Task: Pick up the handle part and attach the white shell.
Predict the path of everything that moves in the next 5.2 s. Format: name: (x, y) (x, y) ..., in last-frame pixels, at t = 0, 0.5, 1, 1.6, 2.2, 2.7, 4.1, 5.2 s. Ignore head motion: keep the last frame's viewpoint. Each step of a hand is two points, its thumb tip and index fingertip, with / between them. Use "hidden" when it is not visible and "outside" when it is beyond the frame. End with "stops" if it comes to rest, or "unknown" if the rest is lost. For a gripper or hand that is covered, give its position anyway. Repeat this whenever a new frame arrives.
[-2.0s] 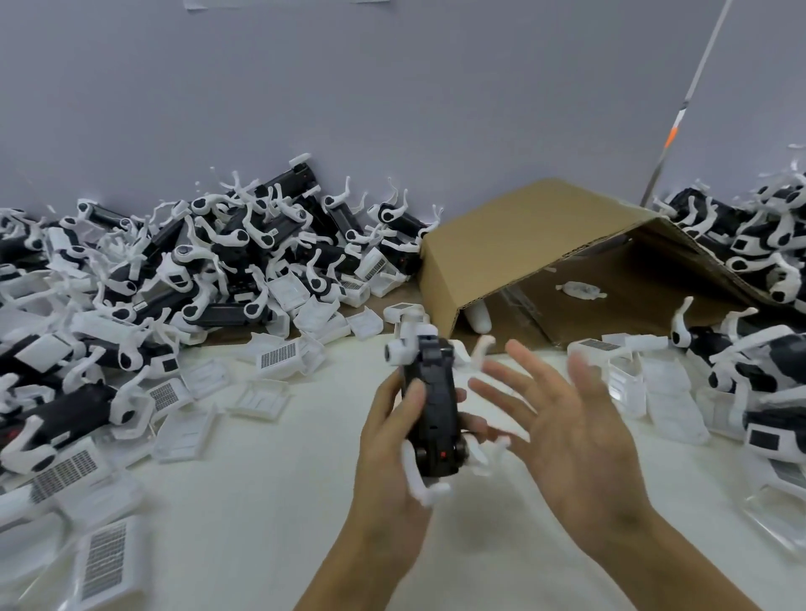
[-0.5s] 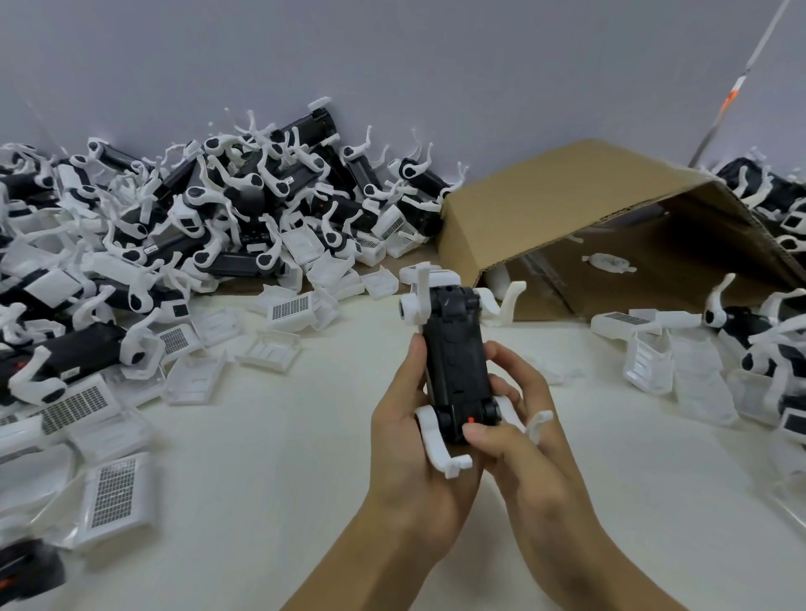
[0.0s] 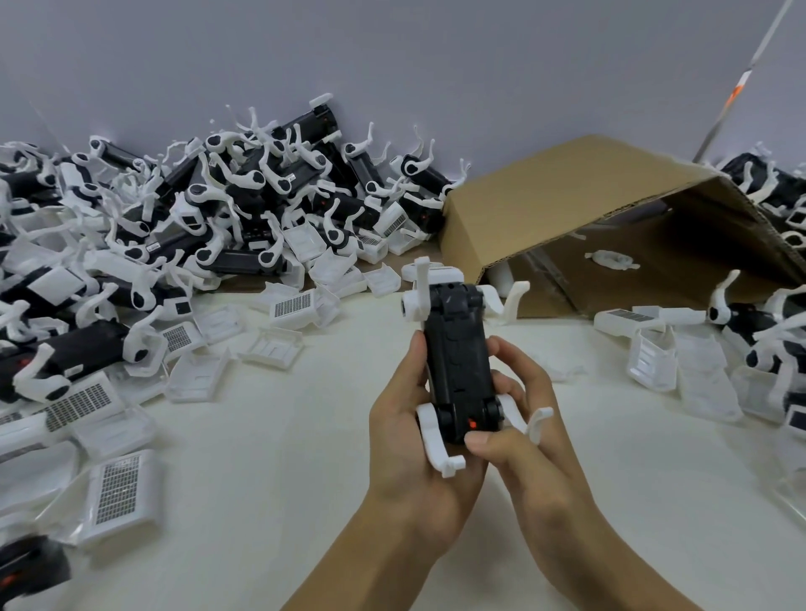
black and white robot dog body (handle part): hidden (472, 356) (497, 369) (500, 360) (496, 359) (495, 360) (526, 390) (513, 357)
white shell with grid panel: (270, 348) (270, 348) (306, 352) (452, 365) (456, 359) (466, 357) (524, 402) (509, 365)

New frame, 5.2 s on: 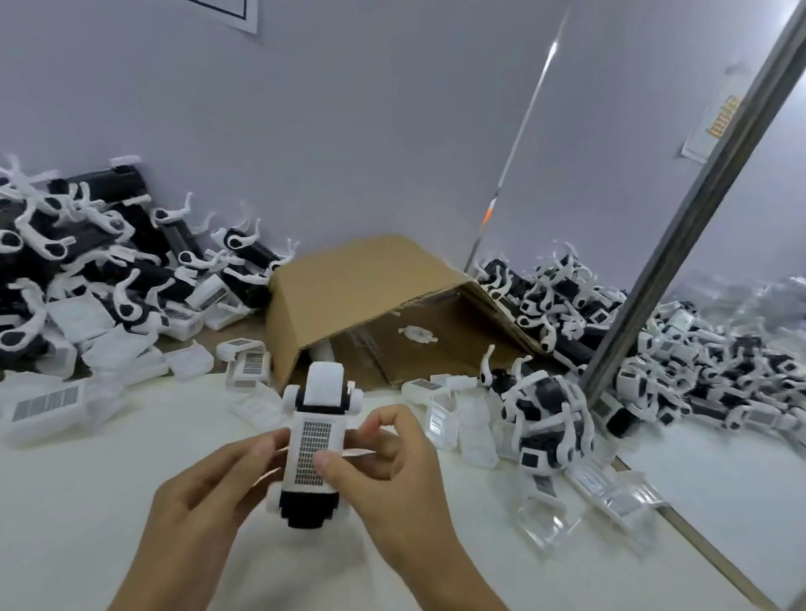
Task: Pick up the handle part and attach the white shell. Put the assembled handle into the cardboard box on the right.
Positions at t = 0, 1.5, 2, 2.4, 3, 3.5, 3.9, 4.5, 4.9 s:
black and white robot dog body (handle part): hidden hidden (69, 323) (203, 386) (249, 419) (182, 398) (185, 406) (192, 413) (219, 435)
left hand: (265, 458)/(289, 437) outside/(14, 328) (72, 315)/(63, 283) (157, 368)/(152, 352) (163, 402)/(177, 459) (179, 412)/(220, 413) (199, 408)/(220, 409) (190, 445)/(207, 376) (205, 463)/(235, 398)
right hand: (310, 461)/(350, 438) (226, 433)/(209, 459) (230, 431)/(217, 459) (271, 402)/(243, 409) (274, 405)/(288, 380) (189, 455)/(213, 408) (180, 485)/(201, 440) (164, 497)/(229, 381) (175, 484)/(224, 412)

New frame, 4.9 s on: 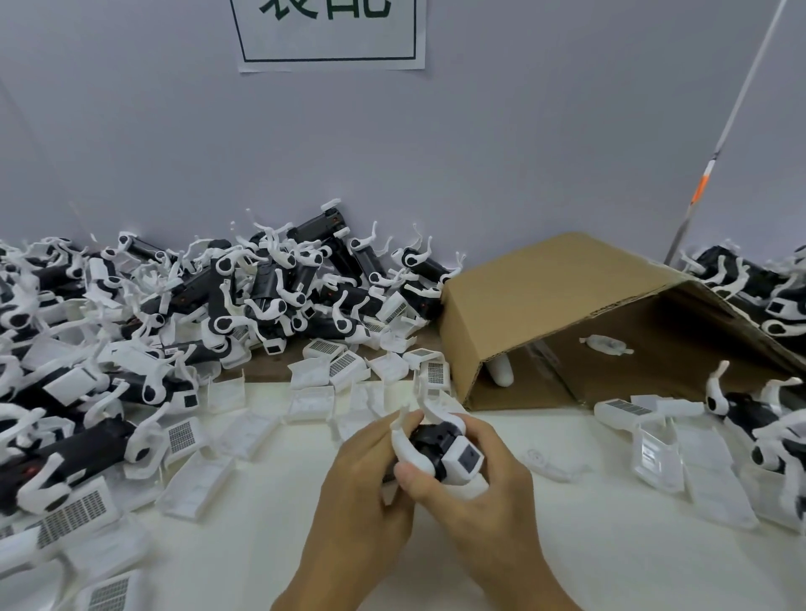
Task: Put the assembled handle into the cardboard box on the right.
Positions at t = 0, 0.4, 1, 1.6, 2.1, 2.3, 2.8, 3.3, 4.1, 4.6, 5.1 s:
black and white robot dog body (handle part): (437, 451) (442, 448) (362, 421) (381, 421) (380, 421) (378, 422) (379, 422) (428, 440) (436, 442) stops
white shell with grid panel: (244, 435) (244, 435) (244, 435) (244, 435) (244, 435) (244, 435) (244, 435) (244, 435) (239, 456) (288, 452) (380, 420)
left hand: (408, 466)/(431, 410) (446, 493)/(424, 395) (360, 417)/(396, 401) (359, 407)/(393, 405) (357, 410)/(391, 409) (355, 411)/(390, 407) (355, 412)/(384, 408) (367, 405)/(395, 396) (315, 456)/(308, 430) (300, 458)/(295, 425) (411, 438)/(377, 416)
right hand: (393, 485)/(425, 423) (431, 453)/(436, 426) (364, 516)/(378, 454) (379, 495)/(389, 476) (378, 497)/(387, 469) (379, 497)/(388, 470) (364, 499)/(381, 474) (411, 453)/(402, 438) (435, 444)/(412, 436) (433, 439)/(411, 437) (427, 450)/(407, 439)

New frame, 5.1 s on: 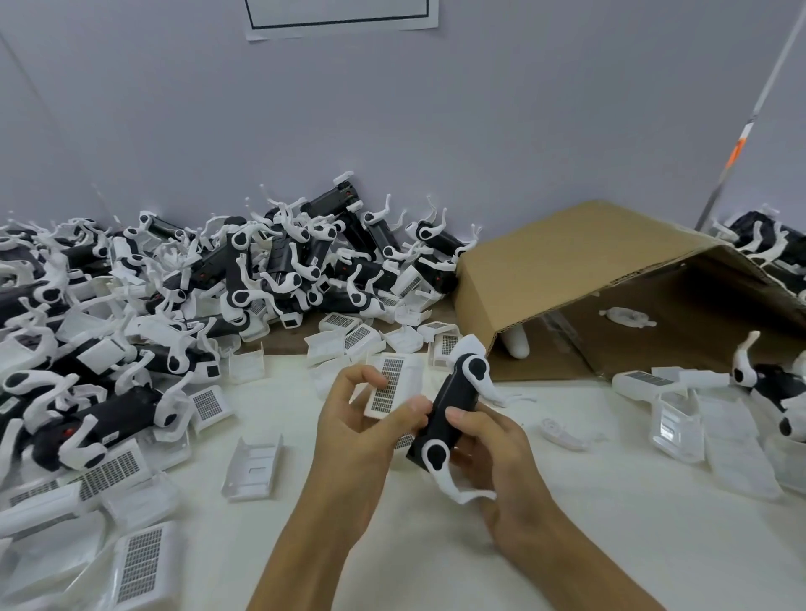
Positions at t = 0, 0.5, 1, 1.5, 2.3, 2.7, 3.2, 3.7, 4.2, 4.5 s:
black and white robot dog body (handle part): (451, 407) (448, 406) (447, 400) (453, 404) (447, 388) (460, 391) (441, 422) (438, 447) (427, 448) (428, 450)
white shell with grid panel: (393, 385) (420, 385) (428, 392) (440, 416) (454, 394) (469, 396) (442, 448) (455, 454) (445, 454) (447, 455)
left hand: (424, 404)/(391, 383) (426, 392)/(414, 363) (442, 401)/(425, 370) (467, 443)/(451, 372) (470, 427)/(444, 362) (481, 428)/(442, 361) (426, 407)/(450, 413) (433, 414)/(459, 430) (426, 419)/(439, 422) (434, 432)/(440, 418)
right hand: (440, 416)/(421, 406) (454, 395)/(430, 390) (451, 391)/(429, 385) (437, 405)/(422, 402) (478, 368)/(439, 366) (489, 372)/(441, 361) (436, 406)/(430, 400) (430, 428)/(429, 405) (429, 435)/(421, 411) (432, 404)/(418, 422)

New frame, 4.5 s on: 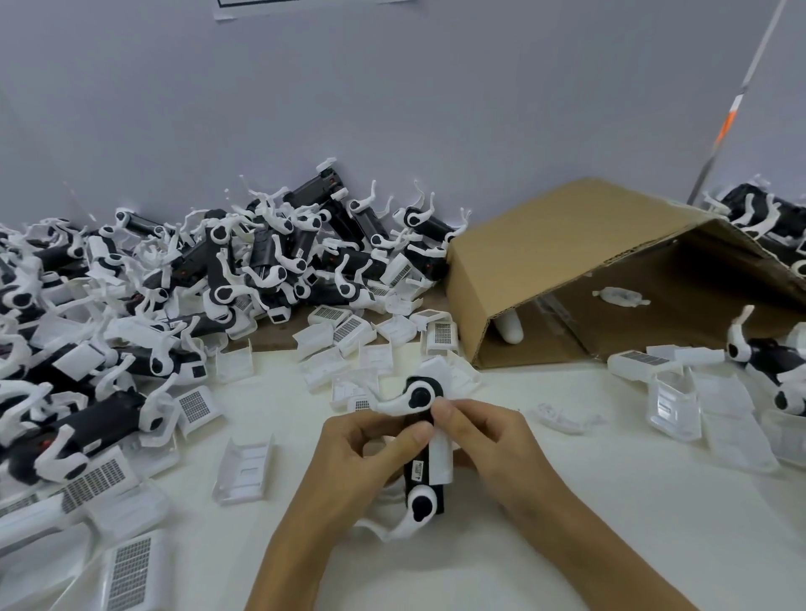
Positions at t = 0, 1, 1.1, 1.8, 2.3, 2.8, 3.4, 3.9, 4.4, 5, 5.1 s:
black and white robot dog body (handle part): (423, 443) (432, 428) (424, 425) (424, 413) (441, 411) (397, 401) (411, 407) (420, 406) (430, 408) (436, 399) (437, 400)
white shell with grid panel: (441, 451) (450, 421) (440, 416) (444, 403) (463, 397) (474, 397) (450, 392) (456, 390) (444, 392) (439, 408) (439, 409)
left hand: (428, 426)/(434, 410) (434, 406)/(441, 425) (427, 407)/(436, 414) (426, 407)/(431, 393) (441, 401)/(444, 384) (392, 395)/(406, 402) (410, 394)/(419, 390) (413, 384)/(421, 380) (425, 390)/(433, 378) (440, 403)/(446, 387) (436, 401)/(443, 391)
right hand: (425, 396)/(412, 415) (431, 441)/(438, 426) (421, 443)/(422, 427) (434, 418)/(420, 402) (455, 407)/(435, 397) (471, 389)/(472, 363) (430, 413)/(458, 371) (456, 403)/(462, 358) (447, 408)/(440, 364) (461, 391)/(429, 403) (458, 390)/(430, 409)

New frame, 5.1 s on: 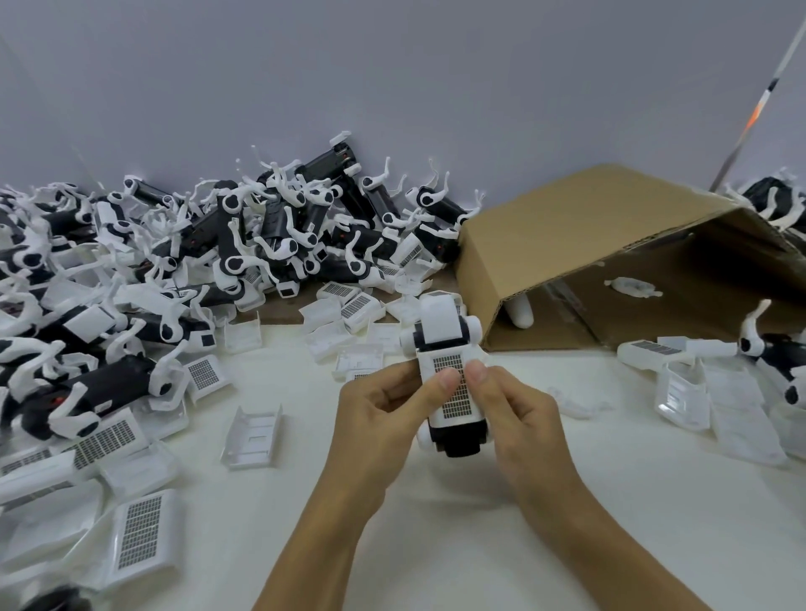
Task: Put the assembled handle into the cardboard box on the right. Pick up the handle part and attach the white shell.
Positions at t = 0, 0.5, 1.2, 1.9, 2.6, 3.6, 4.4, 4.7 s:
black and white robot dog body (handle part): (450, 375) (462, 376) (781, 231) hidden hidden hidden hidden hidden
white shell with grid panel: (452, 384) (464, 384) (784, 246) hidden hidden hidden hidden hidden
black and white robot dog body (handle part): (441, 207) (441, 207) (441, 207) (441, 207) (422, 233) (462, 371) (474, 370) (463, 363)
left hand: (449, 376)/(455, 368) (459, 370)/(474, 365) (330, 353)/(350, 373) (352, 350)/(364, 371) (343, 339)/(358, 366) (451, 362)/(490, 394) (503, 374)/(503, 362) (492, 393)/(488, 368)
right hand: (473, 366)/(442, 385) (476, 361)/(454, 364) (762, 262)/outside (420, 280)/(411, 280) (437, 237)/(442, 247) (467, 442)/(453, 446) (454, 439)/(483, 382) (462, 450)/(508, 334)

